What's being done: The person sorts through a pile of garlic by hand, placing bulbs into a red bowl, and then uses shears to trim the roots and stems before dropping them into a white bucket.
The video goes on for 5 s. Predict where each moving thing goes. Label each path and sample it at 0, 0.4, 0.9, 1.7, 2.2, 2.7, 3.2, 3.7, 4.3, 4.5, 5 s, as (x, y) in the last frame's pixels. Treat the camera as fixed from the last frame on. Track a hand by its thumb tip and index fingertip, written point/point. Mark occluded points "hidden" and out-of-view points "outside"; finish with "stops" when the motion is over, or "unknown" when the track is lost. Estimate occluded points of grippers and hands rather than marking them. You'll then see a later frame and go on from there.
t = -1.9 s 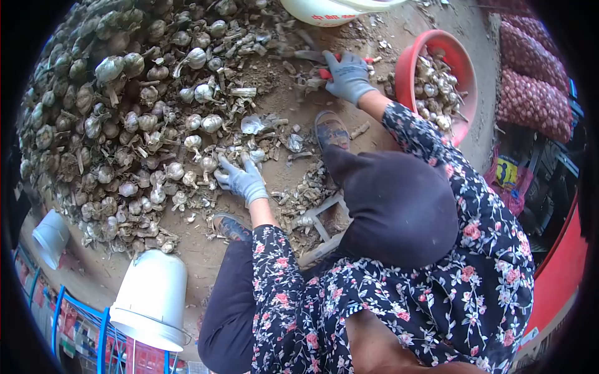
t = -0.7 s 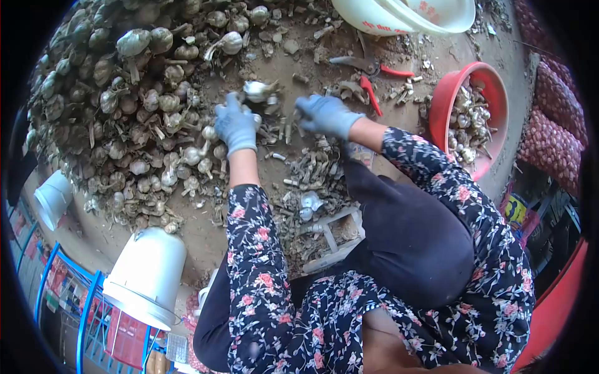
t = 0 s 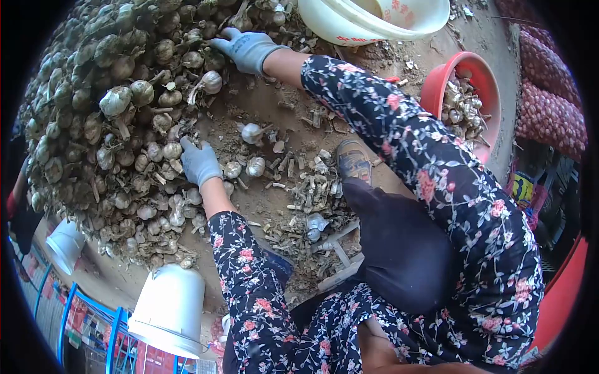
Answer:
handful of garlic bulbs: hidden hidden (254, 60) (317, 147) (326, 157) (332, 153) (362, 145) (348, 154) (340, 152) (341, 151) (346, 151)
left hand: (203, 142)/(186, 139) (214, 144)/(202, 138) (210, 158)/(203, 156) (213, 87)/(191, 87) (232, 162)/(221, 144) (205, 101)/(189, 94) (204, 86)/(197, 73) (220, 121)/(205, 111) (203, 88)/(190, 84) (193, 92)/(186, 86) (214, 92)/(198, 87)
right hand: (242, 55)/(219, 41) (229, 71)/(217, 63) (253, 75)/(256, 63) (318, 128)/(294, 136) (328, 139)/(307, 149) (332, 134)/(316, 148) (374, 122)/(351, 128) (355, 133)/(333, 145) (342, 133)/(321, 139) (344, 131)/(323, 136) (343, 129)/(327, 135)

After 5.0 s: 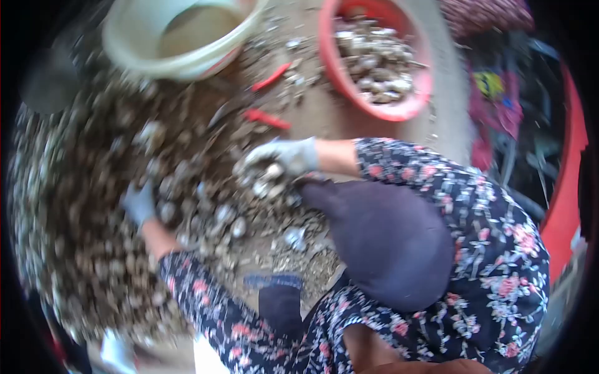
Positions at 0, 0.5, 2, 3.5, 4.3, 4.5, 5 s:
handful of garlic bulbs: (264, 176) (395, 72) hidden hidden hidden hidden hidden
handful of garlic bulbs: hidden hidden (162, 216) (192, 289) hidden hidden hidden
handful of garlic bulbs: hidden hidden hidden (167, 221) (406, 53) (404, 50) hidden
left hand: (148, 180)/(136, 182) (395, 91)/(383, 59) (176, 208)/(158, 202) (188, 298)/(183, 280) (325, 109)/(302, 90) (227, 180)/(202, 175) (174, 270)/(167, 284)
right hand: (248, 159)/(240, 171) (388, 77)/(365, 75) (118, 238)/(109, 226) (175, 237)/(166, 229) (425, 45)/(414, 39) (396, 46)/(401, 35) (210, 178)/(208, 167)

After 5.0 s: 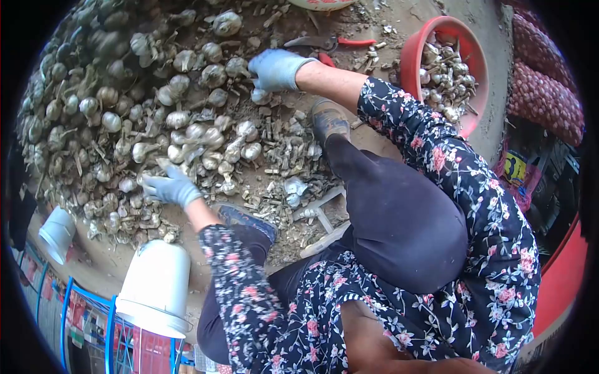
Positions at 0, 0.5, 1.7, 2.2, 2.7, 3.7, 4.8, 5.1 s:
handful of garlic bulbs: hidden hidden hidden hidden hidden hidden (229, 129) (285, 106)
left hand: (164, 157)/(147, 170) (259, 148)/(250, 139) (202, 178)/(185, 170) (228, 100)/(216, 94) (207, 129)/(199, 126) (184, 147)/(177, 146) (238, 131)/(219, 125) (152, 106)/(139, 105)
right hand: (262, 83)/(264, 75) (228, 127)/(216, 124) (326, 73)/(315, 39) (300, 90)/(301, 47) (451, 74)/(463, 68) (338, 99)/(335, 86) (273, 105)/(256, 111) (286, 82)/(266, 105)

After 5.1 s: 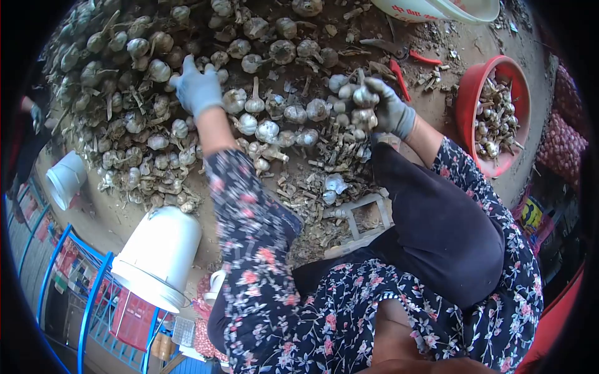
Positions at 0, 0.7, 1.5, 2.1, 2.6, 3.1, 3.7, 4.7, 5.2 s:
red-handled shears: (399, 51) (399, 51) (399, 51) (399, 51) (399, 51) (399, 51) (401, 54) (381, 41) (406, 86)
handful of garlic bulbs: (360, 101) (339, 108) (383, 119) (375, 133) (512, 139) hidden hidden hidden hidden
small garlic bulb: hidden hidden (194, 150) (262, 137) hidden hidden hidden hidden hidden
left hand: (212, 64)/(196, 60) (307, 111)/(302, 105) (205, 139)/(199, 139) (279, 138)/(262, 127) (447, 139)/(441, 119) (336, 189)/(331, 176) (338, 123)/(335, 104) (265, 82)/(255, 71) (338, 113)/(320, 99)
right hand: (367, 78)/(341, 94) (349, 97)/(318, 89) (403, 85)/(359, 94) (392, 96)/(352, 104) (512, 131)/(495, 125) (437, 97)/(443, 80) (398, 79)/(411, 48) (390, 55)/(392, 46) (411, 96)/(415, 88)

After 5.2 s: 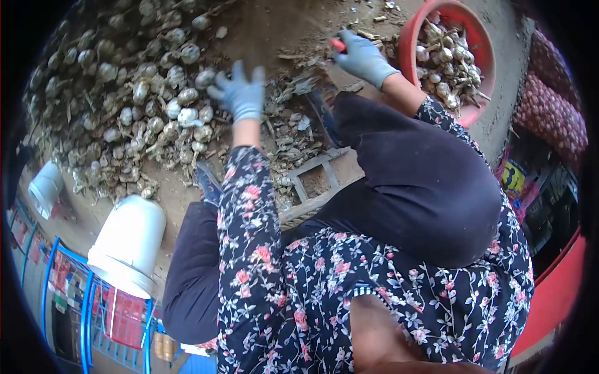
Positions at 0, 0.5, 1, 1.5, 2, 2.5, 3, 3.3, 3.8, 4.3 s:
red-handled shears: (329, 39) (347, 41) (429, 37) (451, 49) outside outside outside hidden hidden hidden
left hand: (259, 77)/(242, 68) (278, 153)/(270, 141) (278, 168)/(270, 165) (306, 167)/(300, 160) (349, 197)/(352, 195) (338, 197)/(354, 195) (394, 212)/(387, 193) (434, 323)/(443, 332) (376, 276)/(380, 270) (261, 341)/(248, 356)
right hand: (335, 48)/(341, 40) (344, 54)/(351, 42) (422, 104)/(425, 85) (437, 48)/(437, 55) outside outside outside unknown

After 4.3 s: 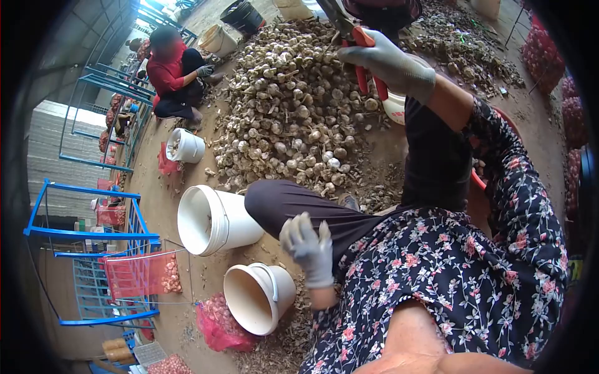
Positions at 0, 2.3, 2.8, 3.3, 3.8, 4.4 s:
red-handled shears: (350, 30) (381, 30) (369, 49) (354, 51) (365, 67) (367, 138)
left hand: (326, 221)/(311, 214) (216, 186)/(199, 175) (227, 175)/(216, 165) (218, 160)/(210, 149) (273, 125)/(272, 124) (333, 142)/(328, 142)
right hand: (341, 50)/(343, 49) (396, 50)/(385, 37) (382, 59)/(373, 49) (360, 51)/(353, 42) (363, 69)/(359, 71) (369, 145)/(372, 141)

